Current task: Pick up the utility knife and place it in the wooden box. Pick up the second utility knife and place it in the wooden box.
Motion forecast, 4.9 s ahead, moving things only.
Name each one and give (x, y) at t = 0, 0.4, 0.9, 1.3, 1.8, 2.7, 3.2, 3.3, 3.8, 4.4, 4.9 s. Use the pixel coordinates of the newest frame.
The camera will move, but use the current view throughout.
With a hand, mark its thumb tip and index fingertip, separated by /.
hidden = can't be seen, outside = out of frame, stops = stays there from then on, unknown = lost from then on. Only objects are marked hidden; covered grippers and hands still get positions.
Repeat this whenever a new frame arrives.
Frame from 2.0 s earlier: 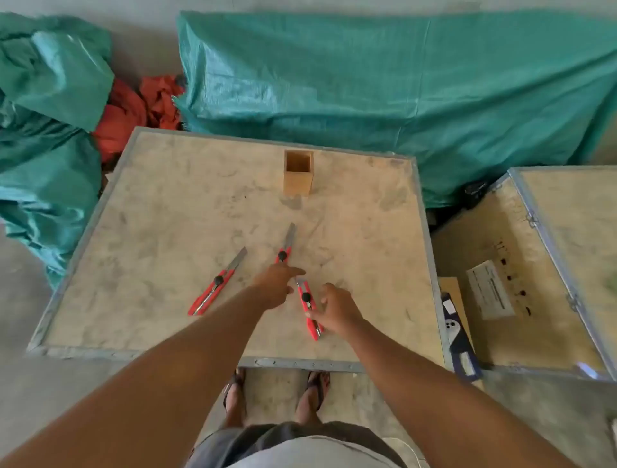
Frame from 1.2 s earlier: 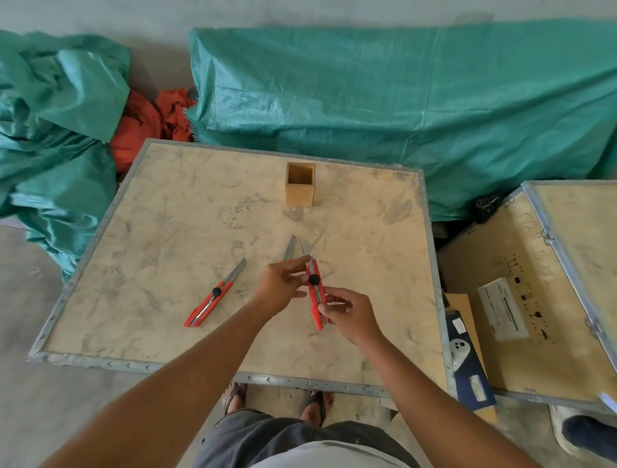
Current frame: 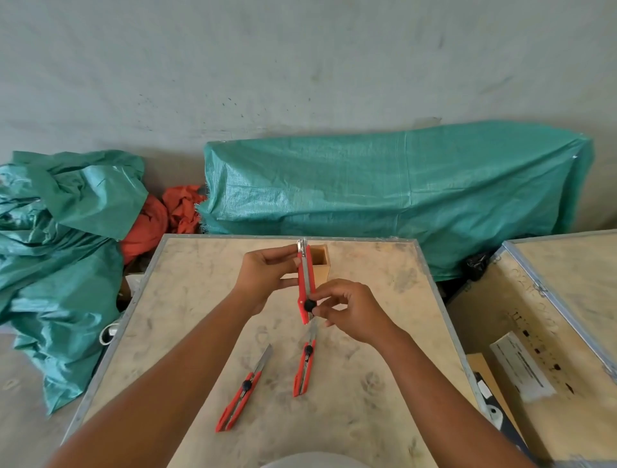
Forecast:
red utility knife: (307, 283) (316, 279) (319, 276) (319, 280) (329, 260) (318, 242) (320, 248) stops
red utility knife: (306, 363) (306, 363) (306, 363) (306, 363) (306, 363) (306, 363) (306, 363) (306, 363) (306, 363) (310, 347) (333, 327)
left hand: (299, 264)/(300, 251) (308, 262)/(311, 248) (310, 259)/(312, 246) (308, 260)/(311, 248) (321, 245)/(325, 232) (311, 268)/(304, 244) (310, 267)/(304, 242) (311, 265)/(304, 240) (301, 336)/(293, 317) (308, 375)/(312, 375) (316, 355)/(313, 339)
right hand: (316, 310)/(309, 296) (316, 307)/(319, 296) (317, 304)/(320, 291) (320, 301)/(322, 283) (334, 266)/(328, 257) (322, 247)/(319, 244) (325, 253)/(324, 247) (328, 253)/(326, 248) (323, 333)/(319, 326) (311, 358)/(308, 349) (328, 333)/(324, 324)

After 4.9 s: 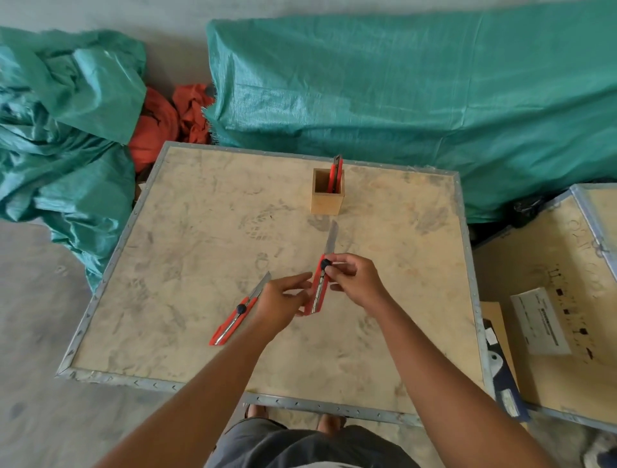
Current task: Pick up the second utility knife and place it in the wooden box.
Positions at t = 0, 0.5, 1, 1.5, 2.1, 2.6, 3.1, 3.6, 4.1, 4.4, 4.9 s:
red utility knife: (321, 276) (319, 251) (286, 236) (313, 230) (320, 213) (326, 213) (336, 180) (340, 148) (327, 169) stops
left hand: (311, 292)/(310, 275) (307, 276)/(312, 250) (269, 257)/(277, 234) (297, 253)/(307, 229) (307, 233)/(315, 210) (310, 234)/(318, 214) (322, 198)/(330, 178) (324, 192)/(310, 155) (319, 200)/(314, 168) (320, 200)/(314, 166) (299, 200)/(292, 178)
right hand: (328, 270)/(325, 261) (324, 246)/(319, 230) (283, 264)/(279, 250) (308, 258)/(313, 252) (317, 240)/(318, 217) (318, 238)/(322, 228) (340, 181)/(338, 159) (343, 150)/(340, 135) (333, 175)/(329, 161) (335, 176)/(332, 162) (325, 197)/(322, 185)

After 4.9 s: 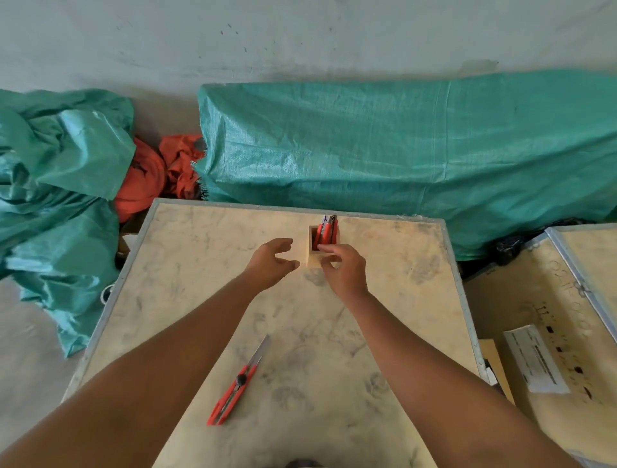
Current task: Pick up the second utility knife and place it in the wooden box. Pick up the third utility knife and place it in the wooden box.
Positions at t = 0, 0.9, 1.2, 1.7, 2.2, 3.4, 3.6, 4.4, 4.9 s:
red utility knife: (236, 388) (237, 387) (242, 379) (276, 332) (298, 309) (297, 289) (297, 288) (315, 258) (333, 215)
left hand: (298, 264)/(290, 241) (228, 409)/(231, 401) (233, 407)/(235, 388) (267, 361)/(273, 329) (285, 333)/(289, 303) (286, 315)/(288, 285) (286, 315)/(289, 285) (304, 279)/(311, 254) (319, 253)/(304, 215)
right hand: (324, 260)/(320, 248) (238, 389)/(241, 375) (243, 378)/(244, 366) (280, 330)/(275, 314) (303, 317)/(299, 301) (294, 322)/(296, 306) (294, 324)/(297, 300) (322, 260)/(316, 245) (338, 219)/(333, 212)

